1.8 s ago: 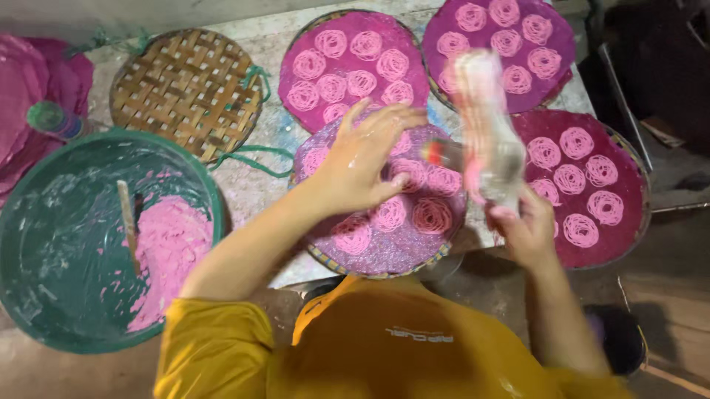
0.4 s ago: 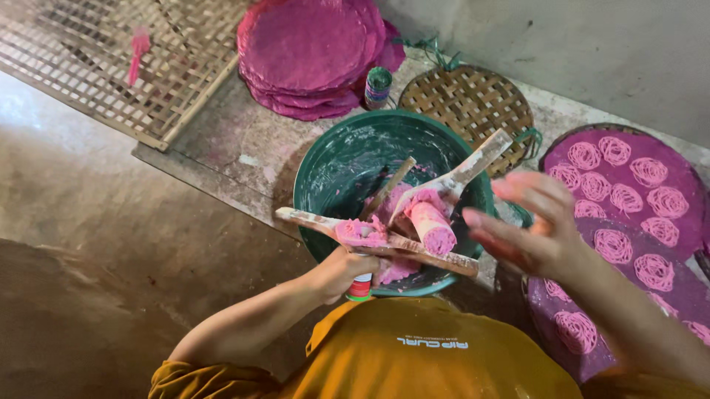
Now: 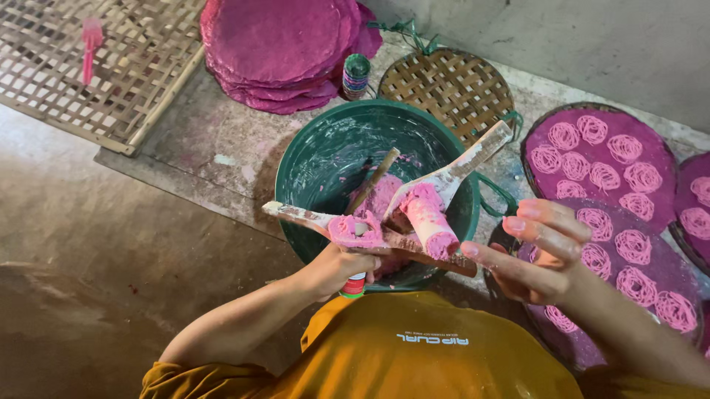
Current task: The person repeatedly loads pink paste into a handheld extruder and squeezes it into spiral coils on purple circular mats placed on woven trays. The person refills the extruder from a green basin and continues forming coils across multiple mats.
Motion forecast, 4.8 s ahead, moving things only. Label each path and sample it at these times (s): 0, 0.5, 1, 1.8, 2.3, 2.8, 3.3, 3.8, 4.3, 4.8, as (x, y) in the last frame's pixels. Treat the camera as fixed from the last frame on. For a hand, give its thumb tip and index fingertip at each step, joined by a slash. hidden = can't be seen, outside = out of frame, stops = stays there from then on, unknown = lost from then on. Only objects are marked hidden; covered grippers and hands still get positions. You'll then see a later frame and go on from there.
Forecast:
wooden hand-press extruder: (394, 222) (392, 221) (312, 201) (309, 196) (336, 191) (357, 188) (336, 172) (319, 141) (335, 166) (337, 184)
flat wooden spatula: (374, 180) (374, 180) (374, 180) (362, 162) (400, 196) (387, 208) (386, 194) (386, 196) (401, 188) (384, 198)
left hand: (377, 263)/(385, 253) (372, 256)/(378, 250) (323, 214)/(318, 214) (329, 210)/(306, 187) (350, 202)/(324, 167) (368, 210)/(369, 199) (349, 200)/(353, 185) (320, 167)/(311, 134) (316, 158)/(304, 125) (346, 203)/(334, 172)
right hand: (487, 247)/(466, 251) (480, 241)/(446, 257) (387, 202)/(378, 193) (398, 230)/(397, 226) (426, 203)/(406, 196) (421, 218)/(416, 212) (425, 205)/(422, 201) (411, 213)/(399, 193) (414, 189)/(409, 179) (438, 212)/(423, 200)

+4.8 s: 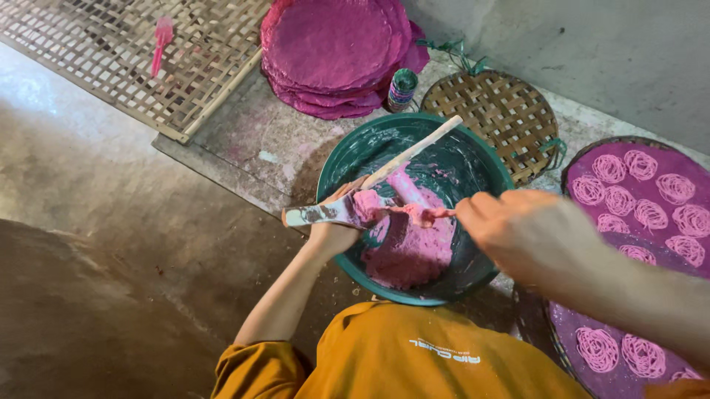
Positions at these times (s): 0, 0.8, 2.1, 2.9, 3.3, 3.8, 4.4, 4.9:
wooden hand-press extruder: (375, 194) (362, 159) (649, 367) outside outside outside (657, 362) (663, 363)
flat wooden spatula: (427, 212) (396, 225) (392, 239) stops
woven tray with purple mats of coils: (621, 316) (621, 316) (621, 316) (621, 316) (610, 317) (692, 334) stops
left hand: (381, 213)/(374, 182) (364, 181)/(344, 139) (600, 376)/(617, 345) (544, 324)/(521, 273) (531, 262)/(530, 231) (657, 307)/outside (587, 255)/(608, 257) (595, 255)/(617, 259)
right hand: (480, 232)/(465, 219) (413, 239)/(406, 214) outside outside outside outside outside outside

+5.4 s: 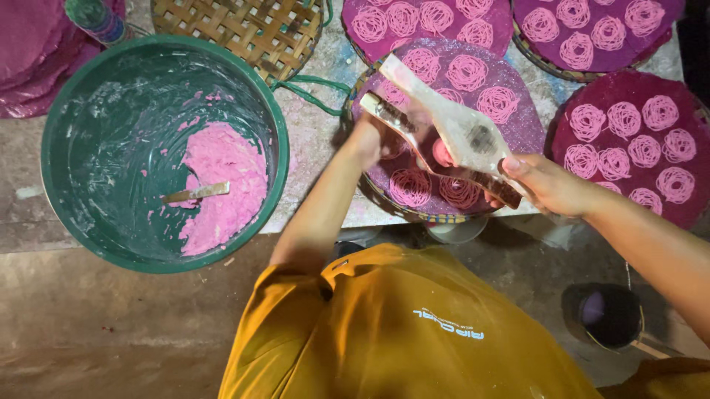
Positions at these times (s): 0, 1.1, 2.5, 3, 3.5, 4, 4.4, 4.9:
wooden hand-press extruder: (457, 144) (581, 157) (641, 175) (689, 197) (638, 173) (454, 146) (428, 133) (434, 121)
round magenta mat: (28, 33) (28, 33) hidden (452, 81) (446, 122) (439, 109) stops
woven tray with purple mats of coils: (446, 131) (440, 199) stops
left hand: (385, 93)/(416, 105) (266, 39)/(268, 11) unknown
right hand: (510, 162)/(492, 193) (609, 205)/(557, 167) (624, 250)/(593, 183) (677, 271)/(637, 198) (651, 242)/(600, 189) (506, 156)/(472, 188) (471, 143)/(474, 190) (476, 135)/(483, 177)

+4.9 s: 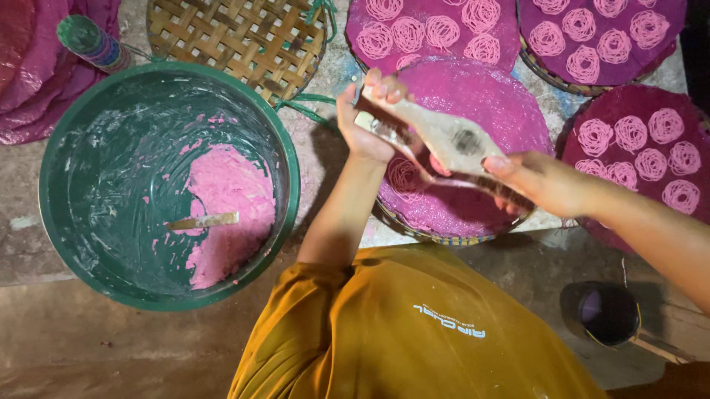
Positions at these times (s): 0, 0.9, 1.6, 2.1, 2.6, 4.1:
wooden hand-press extruder: (449, 146) (452, 117) (430, 93) (428, 77) (428, 68) (456, 36)
left hand: (347, 82)/(367, 83) (374, 143)/(379, 111) (313, 36)/(343, 48) (309, 13)/(345, 24) (376, 77)/(389, 69) outside
right hand: (491, 160)/(497, 199) (492, 137)/(478, 167) (465, 103)/(474, 138) (467, 88)/(470, 117) (461, 81)/(459, 104) (490, 52)/(497, 81)

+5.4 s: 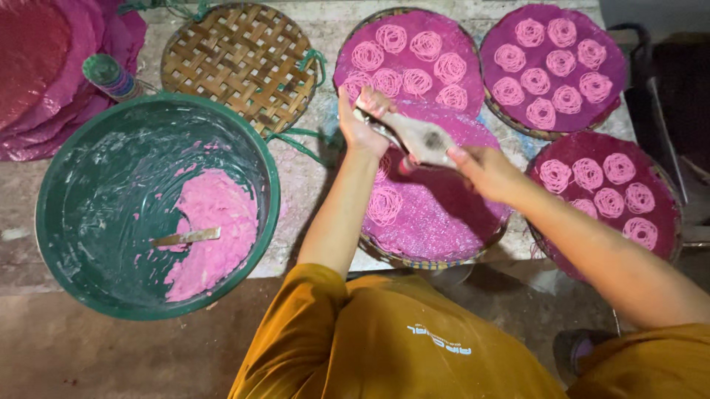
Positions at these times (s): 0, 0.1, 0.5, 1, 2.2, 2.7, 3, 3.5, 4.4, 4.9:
wooden hand-press extruder: (419, 142) (422, 149) (425, 142) (436, 124) (588, 203) (584, 201) (405, 226) (242, 339) (169, 222) (171, 223)
round magenta mat: (430, 188) (430, 188) (430, 188) (430, 188) (426, 183) (422, 182) (428, 163) stops
left hand: (339, 79)/(364, 98) (343, 85)/(366, 104) (342, 82)/(365, 98) (380, 89)/(421, 113) (413, 107)/(412, 104) (380, 127)/(381, 106) (408, 244)/(428, 210) (233, 322)/(243, 304) (176, 260)/(183, 250) (182, 261)/(184, 249)
right hand: (452, 150)/(460, 174) (455, 154)/(464, 179) (456, 145)/(467, 171) (466, 133)/(475, 159) (596, 244)/(559, 227) (586, 243)/(555, 226) (451, 265)/(467, 238) (281, 334)/(296, 303) (193, 200)/(157, 226) (203, 200)/(166, 236)

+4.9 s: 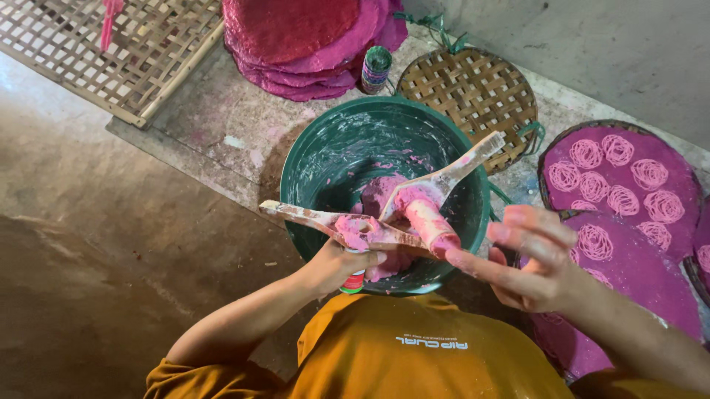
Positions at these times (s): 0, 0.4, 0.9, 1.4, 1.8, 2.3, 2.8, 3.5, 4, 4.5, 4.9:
wooden hand-press extruder: (390, 222) (319, 192) (317, 198) (320, 196) (353, 198) (365, 197) (341, 181) (372, 167) (345, 147) (329, 138) (354, 145)
flat wooden spatula: (377, 232) (377, 232) (370, 200) (385, 265) (433, 242) (399, 226) (403, 201) (383, 204) (388, 204) (375, 194) (385, 237)
left hand: (382, 258)/(387, 248) (332, 219)/(320, 197) (329, 215)/(305, 186) (330, 211)/(308, 181) (349, 212)/(334, 178) (371, 223)/(367, 185) (355, 201)/(345, 165) (369, 194)/(359, 150) (341, 169)/(316, 132) (328, 160)/(308, 124) (353, 188)/(349, 173)
right hand: (483, 240)/(449, 256) (422, 219)/(414, 200) (382, 213)/(383, 208) (419, 287)/(391, 260) (464, 249)/(447, 241) (452, 240)/(438, 230) (467, 218)/(449, 207) (435, 214)/(423, 202) (398, 201)/(383, 173) (397, 206)/(384, 187) (418, 225)/(418, 180)

